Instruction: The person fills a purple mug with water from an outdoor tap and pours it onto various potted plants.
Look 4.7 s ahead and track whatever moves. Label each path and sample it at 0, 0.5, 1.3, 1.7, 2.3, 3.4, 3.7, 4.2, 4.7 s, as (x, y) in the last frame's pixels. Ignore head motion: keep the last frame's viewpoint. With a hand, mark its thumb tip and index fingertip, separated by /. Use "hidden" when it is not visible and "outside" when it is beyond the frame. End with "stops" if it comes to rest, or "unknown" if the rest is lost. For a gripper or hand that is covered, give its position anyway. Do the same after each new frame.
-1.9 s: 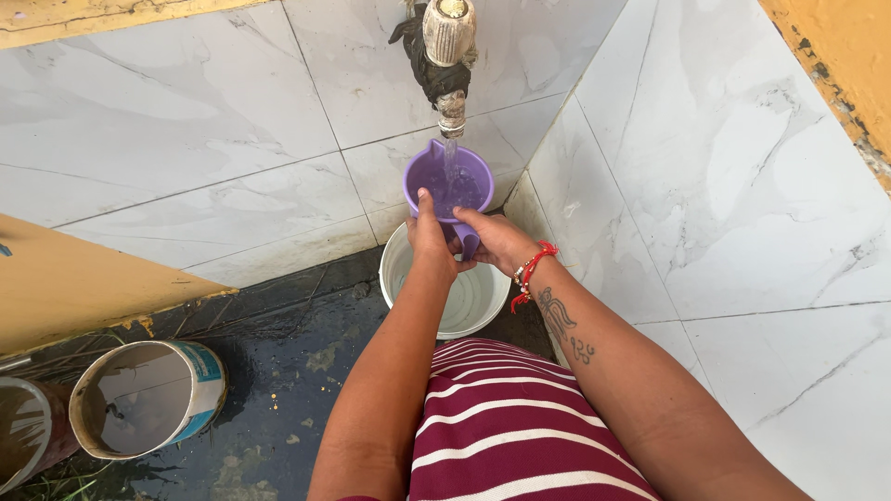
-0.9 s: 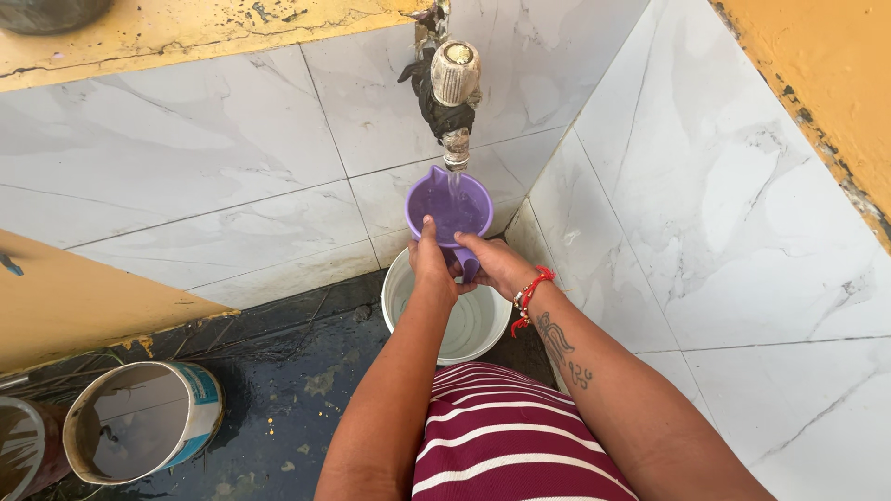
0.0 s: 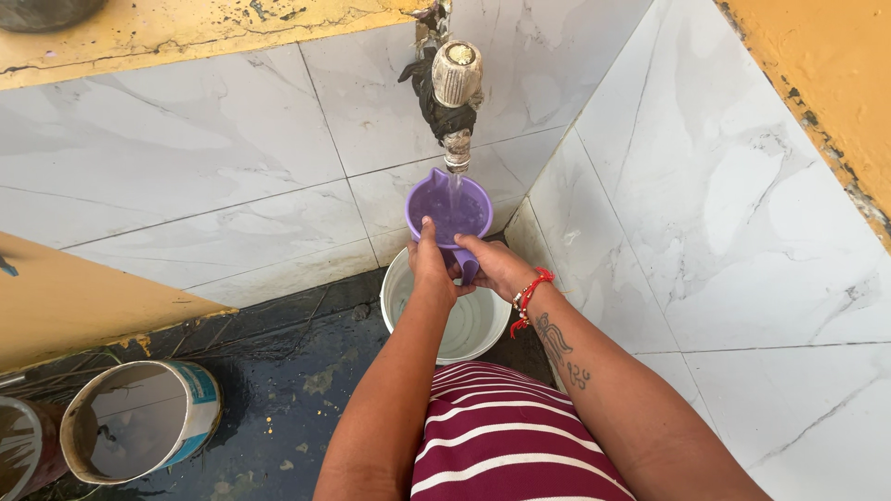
purple plastic mug: (450, 216) (452, 211) (450, 211) (452, 209) (444, 247) (452, 395) (527, 483) outside outside
left hand: (424, 217)/(426, 232) (424, 213)/(430, 229) (422, 213)/(419, 233) (421, 210)/(418, 231) (417, 257)/(419, 261) (458, 432)/(452, 422) outside outside outside
right hand: (461, 235)/(449, 259) (463, 233)/(451, 256) (461, 234)/(451, 255) (462, 231)/(452, 251) (458, 271)/(451, 286) (484, 398)/(492, 406) (557, 469)/(567, 477) (593, 485)/(596, 488) (487, 485)/(500, 484)

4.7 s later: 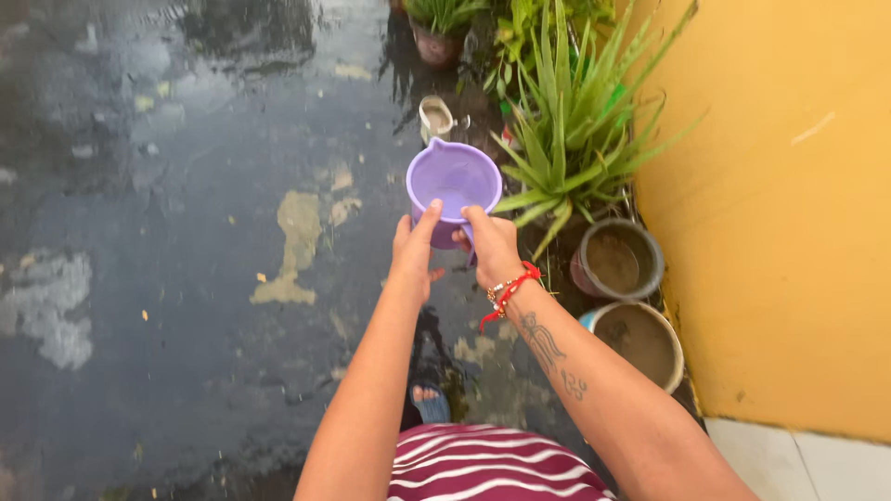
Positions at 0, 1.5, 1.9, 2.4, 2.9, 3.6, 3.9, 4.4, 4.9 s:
purple plastic mug: (454, 191) outside outside outside outside outside outside stops
left hand: (434, 200)/(416, 208) outside outside outside outside outside outside outside outside
right hand: (466, 209)/(462, 223) outside outside outside outside outside outside outside outside

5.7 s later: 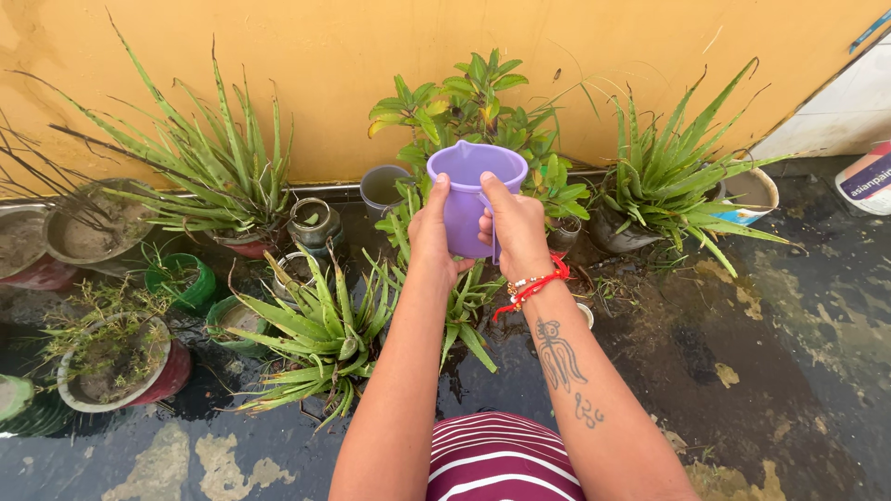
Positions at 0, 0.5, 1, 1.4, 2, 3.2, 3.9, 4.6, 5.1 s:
purple plastic mug: (475, 198) (475, 200) (478, 200) (480, 203) (476, 202) (482, 232) (491, 255) (477, 255) (470, 251)
left hand: (439, 176)/(454, 198) (436, 178)/(453, 199) (436, 178)/(447, 199) (430, 183)/(445, 202) (426, 187)/(440, 212) (438, 213)/(448, 238) (446, 238)/(450, 261) (434, 241)/(441, 257) (426, 233)/(432, 252)
right hand: (489, 175)/(485, 204) (487, 176)/(486, 207) (491, 175)/(490, 206) (490, 178)/(491, 209) (488, 176)/(488, 209) (501, 203)/(494, 232) (514, 224)/(505, 254) (499, 220)/(492, 251) (494, 211)/(485, 242)

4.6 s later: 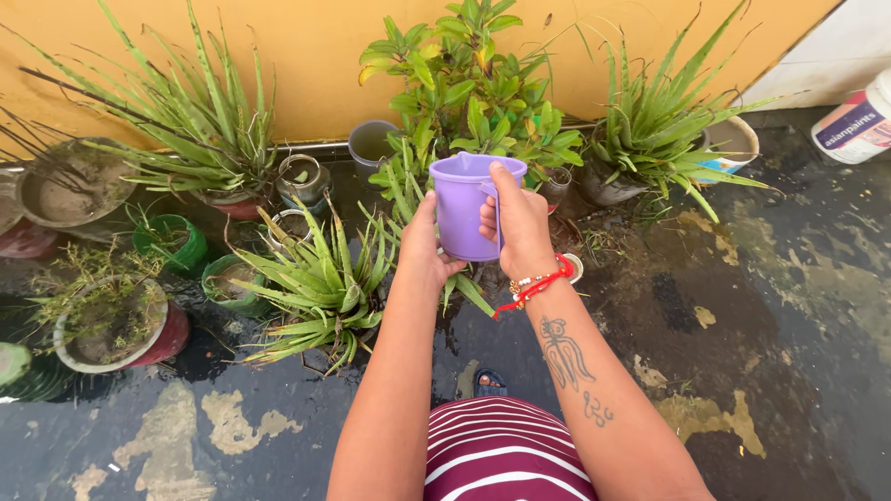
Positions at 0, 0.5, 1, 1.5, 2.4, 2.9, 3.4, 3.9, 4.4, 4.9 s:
purple plastic mug: (475, 206) (467, 201) (458, 196) (447, 193) (461, 203) (468, 206) (474, 216) (471, 225) (467, 230) (474, 228)
left hand: (430, 192)/(436, 210) (421, 184)/(426, 205) (410, 180)/(416, 206) (398, 179)/(406, 203) (411, 185)/(417, 207) (422, 188)/(425, 211) (430, 198)/(427, 220) (427, 211)/(426, 233) (427, 218)/(425, 237) (433, 207)/(431, 231)
right hand: (499, 166)/(492, 200) (495, 157)/(484, 191) (484, 150)/(473, 184) (471, 143)/(459, 177) (481, 152)/(469, 181) (486, 156)/(474, 181) (491, 163)/(478, 190) (485, 174)/(474, 201) (480, 178)/(471, 205) (490, 175)/(480, 204)

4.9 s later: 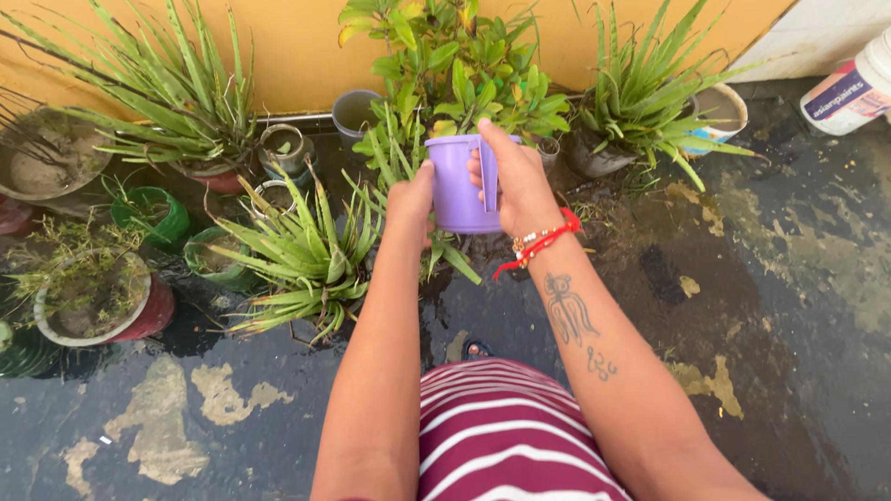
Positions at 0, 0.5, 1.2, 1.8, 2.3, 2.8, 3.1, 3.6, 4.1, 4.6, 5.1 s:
left hand: (428, 163)/(425, 190) (447, 157)/(449, 175) (452, 162)/(446, 176) (449, 160)/(447, 177) (448, 158)/(449, 174) (448, 157)/(447, 174) (447, 157)/(449, 176) (444, 156)/(446, 175) (443, 161)/(443, 180) stops

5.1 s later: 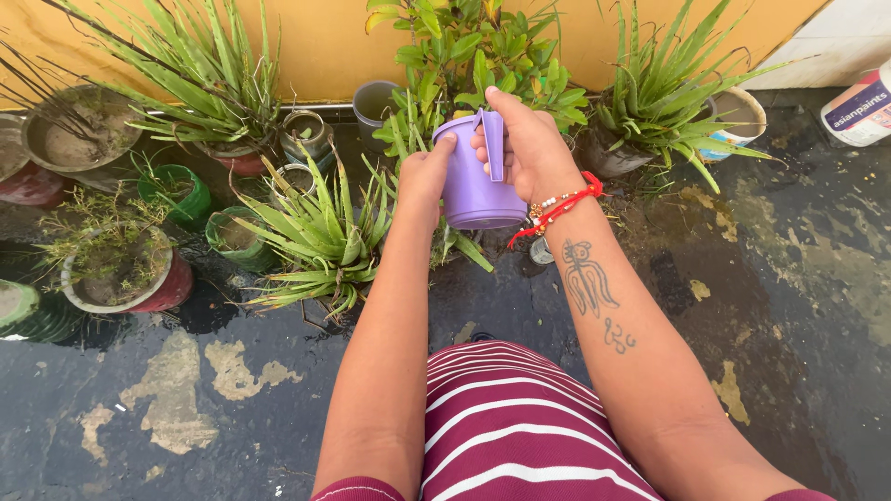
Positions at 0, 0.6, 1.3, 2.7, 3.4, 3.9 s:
purple plastic mug: (480, 171) (483, 170) (485, 161) (488, 171) (486, 169) (487, 129)
right hand: (494, 88)/(481, 121) (496, 89)/(485, 120) (504, 74)/(491, 108) (500, 86)/(489, 117) (489, 90)/(484, 118) (492, 108)/(487, 131)

